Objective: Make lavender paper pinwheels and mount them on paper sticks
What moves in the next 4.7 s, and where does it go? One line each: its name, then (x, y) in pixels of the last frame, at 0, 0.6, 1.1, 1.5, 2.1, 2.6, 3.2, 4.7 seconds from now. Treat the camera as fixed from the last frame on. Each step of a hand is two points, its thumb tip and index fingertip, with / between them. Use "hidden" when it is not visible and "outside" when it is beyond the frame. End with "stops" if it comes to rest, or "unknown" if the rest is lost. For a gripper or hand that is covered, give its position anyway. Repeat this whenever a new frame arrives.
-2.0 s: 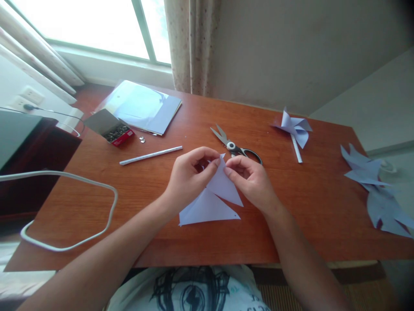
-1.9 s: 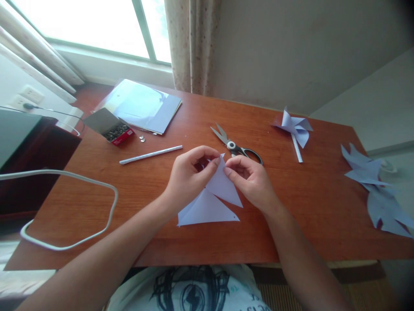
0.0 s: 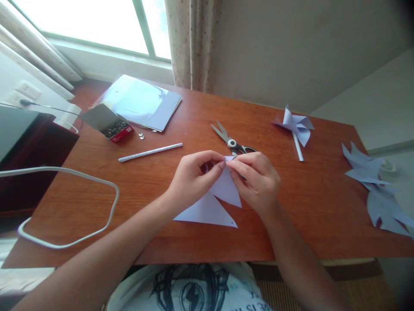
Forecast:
right hand: (233, 168)/(223, 165) (234, 167)/(224, 164) (230, 164)/(230, 165) (230, 164)/(230, 167) (230, 165)/(228, 168) (230, 165)/(228, 167) (230, 165)/(228, 167) (231, 166)/(232, 170)

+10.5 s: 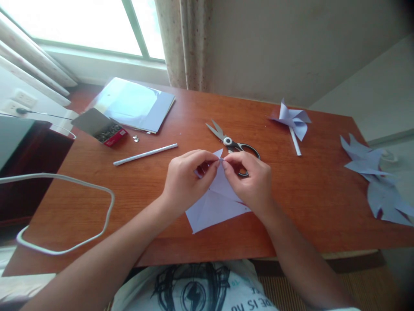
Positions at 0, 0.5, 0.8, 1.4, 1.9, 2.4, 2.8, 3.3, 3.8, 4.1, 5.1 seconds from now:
left hand: (217, 164)/(219, 166) (217, 166)/(219, 168) (217, 166)/(219, 167) (217, 166)/(219, 168) (217, 164)/(219, 169) (220, 170)/(224, 174) (221, 172)/(224, 175) (225, 170)/(225, 171) stops

